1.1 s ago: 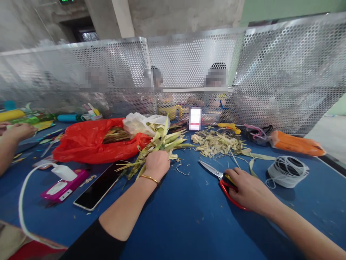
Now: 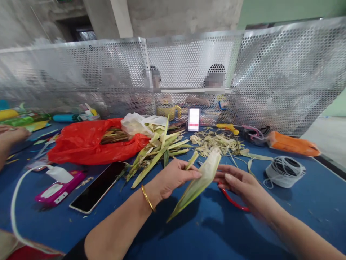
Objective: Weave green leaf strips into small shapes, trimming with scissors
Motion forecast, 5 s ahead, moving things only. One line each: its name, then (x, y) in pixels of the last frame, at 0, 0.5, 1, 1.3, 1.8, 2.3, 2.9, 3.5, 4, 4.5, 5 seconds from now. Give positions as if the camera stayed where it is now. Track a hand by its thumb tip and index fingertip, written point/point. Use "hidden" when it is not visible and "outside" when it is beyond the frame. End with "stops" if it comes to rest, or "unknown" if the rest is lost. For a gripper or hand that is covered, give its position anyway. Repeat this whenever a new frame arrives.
bundle of green leaf strips: (190, 163) (205, 176) (202, 174) (203, 175) (203, 175) (203, 173) (168, 179) (167, 172) (182, 181) (184, 183) (193, 184)
wide pale green leaf: (198, 184) (212, 220) (215, 223) (220, 224) (218, 227) (212, 223) (233, 172) (262, 142) (213, 176) (217, 174) (210, 212)
left hand: (204, 176)/(200, 180) (220, 187)/(213, 187) (218, 183)/(209, 187) (215, 181)/(209, 190) (212, 181)/(208, 192) (212, 178)/(206, 189) (177, 151)/(174, 158) (175, 144)/(172, 151) (203, 164)/(202, 172) (206, 166)/(204, 169) (217, 174)/(215, 182)
right hand: (222, 174)/(215, 170) (210, 189)/(217, 188) (214, 183)/(218, 187) (214, 184)/(217, 187) (214, 186)/(221, 193) (211, 188)/(216, 191) (250, 162)/(253, 164) (279, 143)/(285, 146) (209, 178)/(207, 168) (220, 175)/(226, 189) (215, 180)/(217, 193)

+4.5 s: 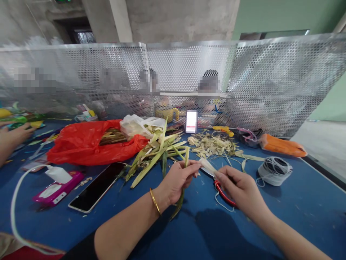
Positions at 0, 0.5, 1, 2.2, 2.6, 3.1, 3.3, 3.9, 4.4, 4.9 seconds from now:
red and yellow handled scissors: (217, 182) (217, 182) (217, 182) (227, 171) (225, 179) (224, 180) (227, 179) (226, 176) stops
bundle of green leaf strips: (183, 181) (191, 182) (194, 186) (182, 179) (179, 177) (181, 179) (180, 179) (187, 182) stops
wide pale green leaf: (213, 172) (206, 206) (187, 214) (180, 200) (180, 198) (180, 198) (183, 197) (219, 201) (211, 180) (220, 164)
left hand: (203, 164)/(201, 168) (213, 172)/(211, 179) (217, 184)/(213, 192) (198, 167)/(199, 173) (195, 164)/(196, 168) (197, 166)/(198, 172) (198, 165)/(198, 171) (208, 169)/(208, 175) (200, 164)/(199, 170) (195, 156)/(198, 161)
right hand: (216, 173)/(220, 185) (211, 177)/(213, 189) (213, 175)/(216, 181) (226, 178)/(219, 163) (218, 189)/(215, 173) (218, 188)/(212, 179) (219, 182)/(216, 173) (211, 188)/(207, 189) (214, 184)/(218, 196) (224, 172)/(225, 185)

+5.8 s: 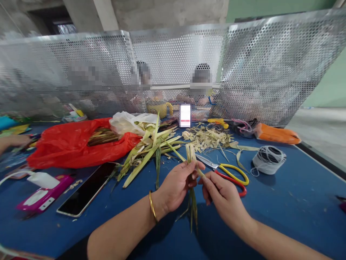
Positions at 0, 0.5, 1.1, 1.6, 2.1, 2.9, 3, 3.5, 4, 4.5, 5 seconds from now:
bundle of green leaf strips: (192, 182) (184, 181) (192, 181) (195, 177) (190, 169) (188, 173) (185, 173) (186, 181) (175, 176) stops
left hand: (197, 160)/(202, 168) (181, 150)/(181, 159) (188, 156)/(191, 169) (180, 154)/(181, 163) (163, 146)/(163, 149) (197, 171)/(198, 182) (196, 172)/(196, 180) (202, 178)/(203, 184) (190, 169)/(190, 179) (189, 169)/(189, 179) (188, 167)/(189, 177)
right hand: (202, 178)/(205, 192) (194, 192)/(203, 204) (189, 193)/(191, 194) (200, 181)/(206, 195) (213, 176)/(220, 187) (229, 156)/(234, 166) (232, 152)/(230, 157) (212, 176)/(211, 182) (239, 154)/(235, 156) (238, 176)/(241, 175) (225, 185)/(228, 186)

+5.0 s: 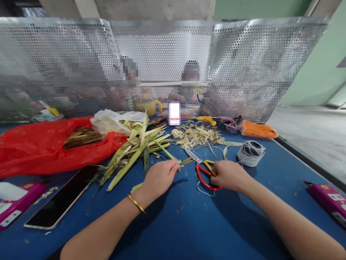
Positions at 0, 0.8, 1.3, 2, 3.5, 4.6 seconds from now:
red and yellow handled scissors: (202, 166) (186, 172) (186, 172) (186, 172) (194, 178) (210, 185)
bundle of green leaf strips: (163, 174) (166, 174) (173, 183) (170, 182) (154, 173) (157, 176)
spool of grey string: (251, 154) (251, 154) (248, 152) (235, 153) (250, 157) (250, 157)
left hand: (176, 165)/(177, 174) (176, 164)/(177, 175) (191, 166)/(191, 174) (183, 162)/(183, 165) (167, 149)/(166, 152) (171, 152)/(170, 155)
right hand: (212, 179)/(215, 180) (211, 165)/(211, 168) (195, 182)/(193, 185) (226, 140)/(241, 139) (207, 199)/(202, 179) (204, 170)/(203, 182)

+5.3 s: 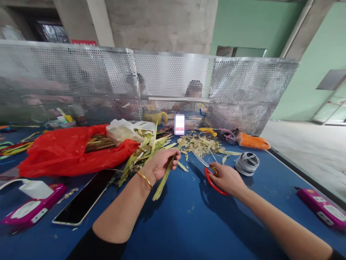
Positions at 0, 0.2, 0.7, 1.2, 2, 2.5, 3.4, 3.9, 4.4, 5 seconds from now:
red and yellow handled scissors: (211, 173) (213, 172) (220, 168) stops
bundle of green leaf strips: (167, 173) (172, 179) (191, 186) (191, 186) (183, 184) (184, 182) (177, 178) (180, 168) (182, 173) (181, 181)
short piece of grey string: hidden hidden (203, 166) (201, 166) (201, 162) (204, 174) (193, 170) (194, 163) (200, 171) (197, 178)
left hand: (180, 151)/(179, 155) (186, 155)/(186, 161) (206, 168)/(206, 176) (205, 168)/(203, 172) (198, 165)/(199, 167) (199, 181)/(200, 186) (192, 171)/(193, 175) (192, 162)/(193, 167) (202, 173)/(200, 177) (196, 184)/(198, 189)
right hand: (209, 172)/(209, 166) (211, 171)/(210, 170) (203, 163)/(203, 168) (203, 164)/(201, 165) (206, 158)/(209, 165) (203, 167)/(207, 172) (197, 177)/(199, 184) (200, 163)/(201, 167) (203, 165)/(205, 168) (199, 174)/(203, 180)

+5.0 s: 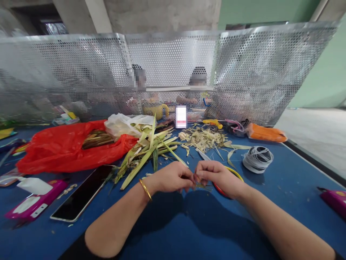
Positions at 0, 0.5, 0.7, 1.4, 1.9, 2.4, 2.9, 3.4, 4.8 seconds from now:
bundle of green leaf strips: (176, 181) (178, 179) (178, 180) (178, 177) (188, 202) (184, 204) (183, 209) (185, 211) (180, 207)
short piece of grey string: (195, 178) (195, 161) (194, 161) (194, 167) (196, 169) (192, 166) (195, 173) (196, 171) (195, 177)
left hand: (193, 184)/(196, 191) (198, 161)/(196, 166) (195, 160)/(195, 164) (191, 168)/(194, 173) (193, 171)/(192, 179) (189, 165)/(189, 171) (197, 168)/(193, 175) (200, 177)/(197, 179) (196, 178)/(193, 174)
right hand: (196, 174)/(201, 181) (202, 159)/(203, 160) (201, 161)/(202, 163) (199, 166)/(199, 173) (199, 165)/(201, 172) (197, 167)/(196, 173) (197, 176)/(200, 179) (198, 168)/(194, 167) (199, 174)/(190, 167)

